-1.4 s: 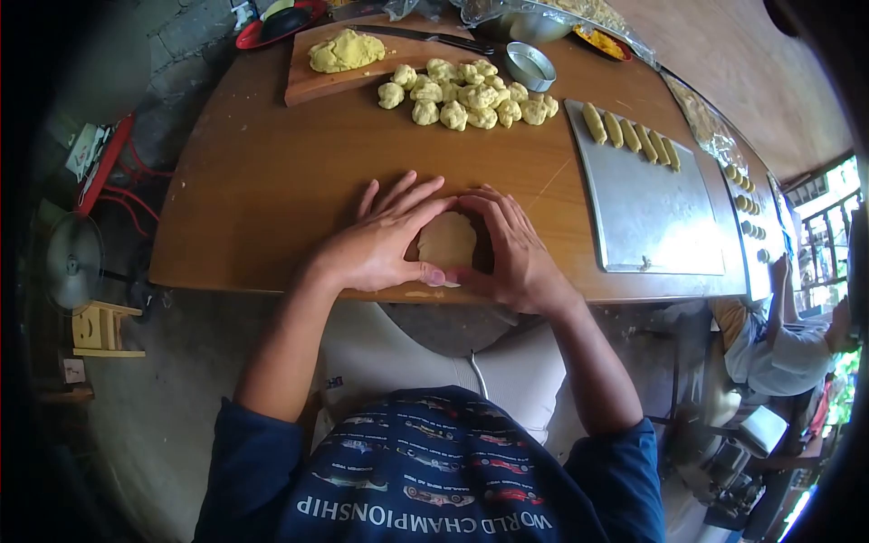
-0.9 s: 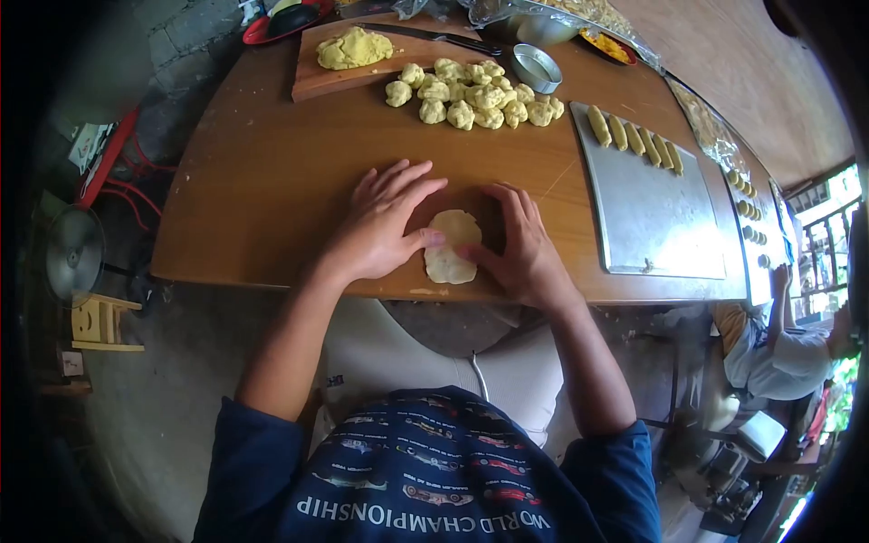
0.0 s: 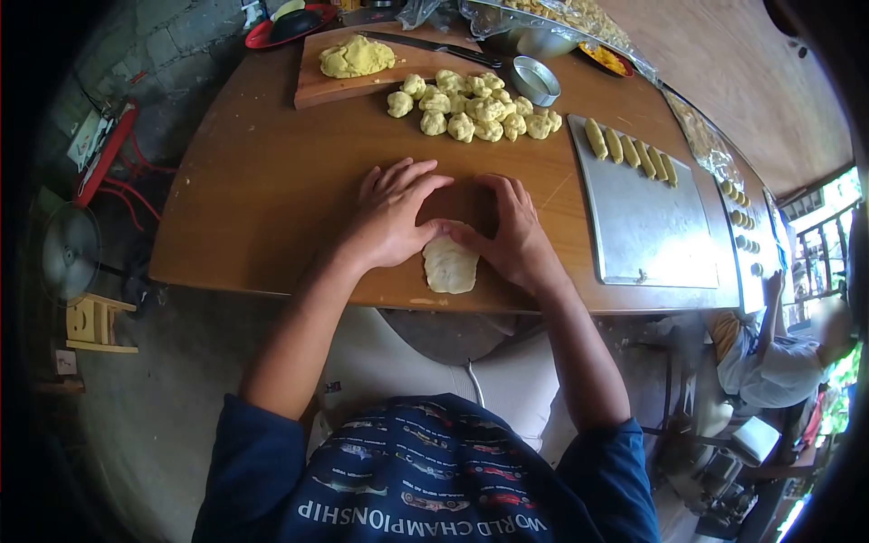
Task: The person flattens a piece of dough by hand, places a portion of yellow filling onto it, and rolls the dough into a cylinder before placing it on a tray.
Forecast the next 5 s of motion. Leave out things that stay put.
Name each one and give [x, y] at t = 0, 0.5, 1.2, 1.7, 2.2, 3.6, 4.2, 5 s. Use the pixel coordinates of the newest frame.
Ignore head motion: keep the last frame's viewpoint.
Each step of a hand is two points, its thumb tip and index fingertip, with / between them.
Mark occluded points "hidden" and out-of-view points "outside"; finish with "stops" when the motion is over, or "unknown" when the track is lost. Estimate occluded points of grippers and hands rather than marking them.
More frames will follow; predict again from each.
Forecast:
left hand: [438, 223]/[443, 179] [440, 217]/[443, 178] [439, 224]/[438, 182] [444, 252]/[438, 197] [444, 256]/[437, 196] [445, 285]/[442, 211] [444, 300]/[450, 233] [443, 291]/[438, 211]
right hand: [455, 231]/[483, 176] [461, 229]/[487, 179] [464, 239]/[486, 188] [460, 246]/[480, 192] [459, 251]/[473, 197] [455, 274]/[467, 211] [453, 297]/[464, 238] [437, 289]/[457, 226]

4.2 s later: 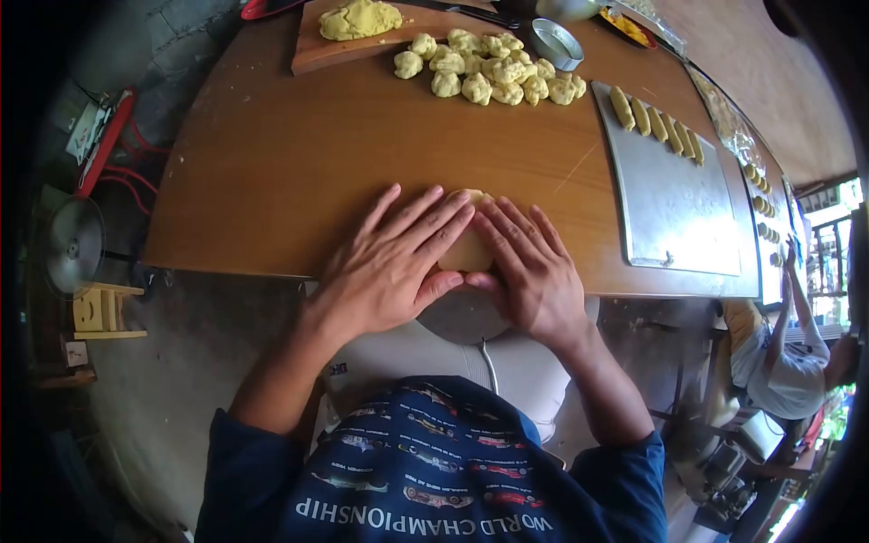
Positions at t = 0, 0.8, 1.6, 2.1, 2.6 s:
left hand: [458, 281]/[466, 205] [457, 270]/[452, 180] [458, 284]/[459, 184] [467, 287]/[457, 178] [466, 265]/[469, 183]
right hand: [468, 277]/[481, 211] [450, 269]/[473, 198] [451, 255]/[477, 193] [442, 251]/[472, 185] [459, 262]/[482, 196]

